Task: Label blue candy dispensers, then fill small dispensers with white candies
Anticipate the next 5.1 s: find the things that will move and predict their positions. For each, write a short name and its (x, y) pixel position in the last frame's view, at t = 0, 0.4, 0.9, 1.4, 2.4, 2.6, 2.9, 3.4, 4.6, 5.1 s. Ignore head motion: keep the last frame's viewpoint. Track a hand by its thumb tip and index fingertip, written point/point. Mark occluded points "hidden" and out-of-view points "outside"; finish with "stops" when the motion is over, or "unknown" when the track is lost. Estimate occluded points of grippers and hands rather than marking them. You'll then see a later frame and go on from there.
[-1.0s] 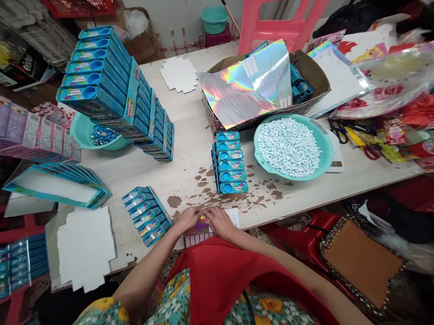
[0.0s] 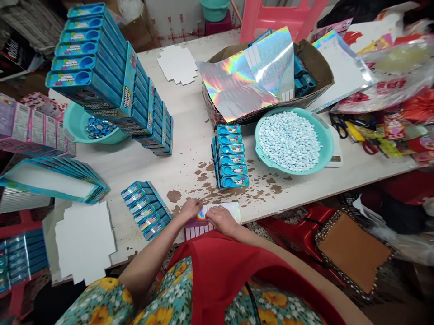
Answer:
small silver label: hidden (225, 204) (232, 180) stops
small silver label: hidden hidden hidden hidden (199, 213) (206, 208) (226, 185) (229, 170) stops
left hand: (201, 207)/(202, 210) (221, 205)/(221, 210) (225, 179)/(222, 175) (198, 211)/(195, 207) (196, 207)/(196, 209) (203, 200)/(206, 197) (222, 182)/(224, 180) (218, 173)/(217, 170) (227, 168)/(221, 173) (220, 166)/(223, 176)
right hand: (208, 218)/(208, 219) (230, 202)/(229, 205) (240, 179)/(240, 180) (254, 194)/(256, 189) (202, 218)/(202, 218) (211, 212)/(210, 213) (239, 180)/(237, 180) (242, 166)/(247, 163) stops

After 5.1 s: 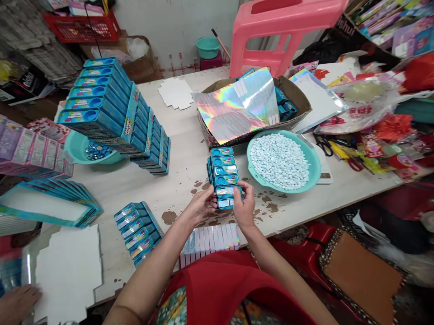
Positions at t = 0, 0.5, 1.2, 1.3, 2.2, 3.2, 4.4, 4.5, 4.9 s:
small silver label: (224, 191) (220, 190) (223, 188) (212, 181) (224, 192) stops
left hand: (214, 187)/(217, 197) (212, 193)/(210, 197) (218, 186)/(211, 195) (210, 181)/(203, 190) (218, 191)/(213, 198) (202, 208)/(202, 202) (187, 235)/(187, 237) stops
right hand: (237, 189)/(238, 184) (235, 188)/(237, 184) (238, 188)/(239, 183) (239, 188)/(239, 183) (235, 187)/(237, 194) (247, 188)/(245, 187) (194, 240)/(187, 232) (194, 240)/(187, 232) (194, 241)/(192, 241)

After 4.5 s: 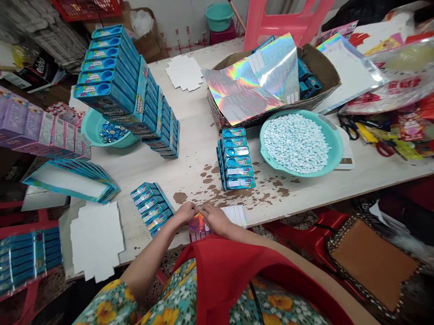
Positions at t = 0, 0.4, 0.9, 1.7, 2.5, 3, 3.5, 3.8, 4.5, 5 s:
small silver label: hidden (201, 217) (222, 198) (236, 159) stops
small silver label: hidden hidden hidden hidden hidden hidden (194, 210) (198, 209) (233, 150) (233, 150)
left hand: (196, 213)/(197, 215) (196, 212)/(197, 213) (218, 199)/(218, 206) (218, 175)/(215, 173) (194, 211)/(192, 216) (195, 210)/(193, 214) unknown
right hand: (204, 218)/(197, 210) (204, 218)/(202, 218) (229, 195)/(230, 200) (250, 155)/(252, 152) (201, 220)/(195, 215) (199, 218)/(195, 210) (198, 212)/(198, 212) (204, 209)/(204, 211) (242, 148)/(241, 150) (254, 152)/(253, 150)

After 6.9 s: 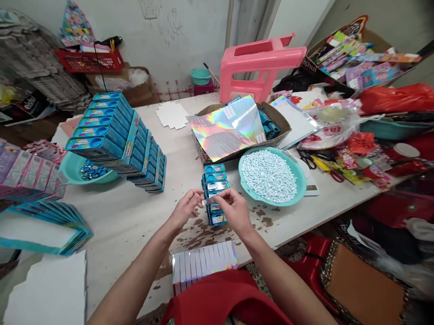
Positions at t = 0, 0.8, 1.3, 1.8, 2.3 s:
folded holographic label sheet, mostly used: (204, 264) (204, 264) (204, 264) (208, 257) (222, 280)
small silver label: (210, 200) (211, 176) (213, 176) stops
left hand: (199, 195)/(205, 194) (206, 177)/(207, 172) (206, 183)/(203, 176) (186, 247)/(181, 257) (214, 269)/(212, 269)
right hand: (216, 196)/(219, 200) (218, 175)/(219, 177) unknown

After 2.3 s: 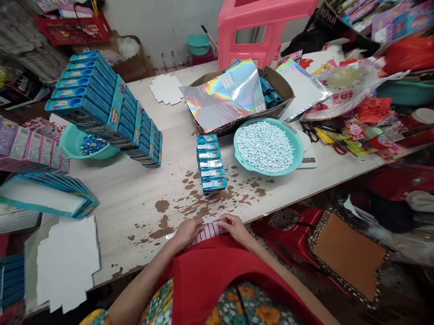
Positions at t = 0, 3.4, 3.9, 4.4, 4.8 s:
full holographic label sheet: (222, 99) (216, 88) (290, 205) (270, 246) (266, 253)
left hand: (203, 227)/(203, 228) (207, 95)/(203, 103) (272, 291)/(284, 281) (252, 252)/(227, 209) (246, 268)/(236, 236)

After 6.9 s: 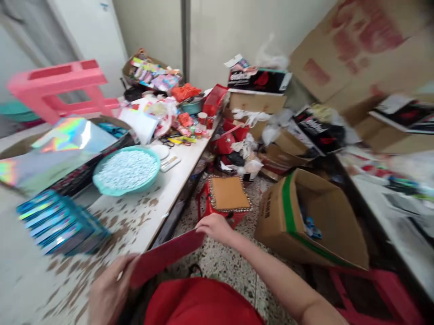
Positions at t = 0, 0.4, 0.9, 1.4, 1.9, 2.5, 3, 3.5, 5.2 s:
full holographic label sheet: (167, 255) (164, 263) (130, 291) outside (85, 321) (87, 305) (90, 310) (32, 311) outside
small silver label: hidden hidden hidden hidden hidden hidden (101, 267) (44, 264) (15, 211)
right hand: (194, 230)/(192, 232) (172, 237)/(172, 242) (148, 250)/(143, 255) (104, 274)/(102, 280) (98, 262)/(101, 262) (95, 264)/(89, 261) (101, 271)/(99, 272) (36, 258)/(46, 259) (28, 210)/(31, 218)

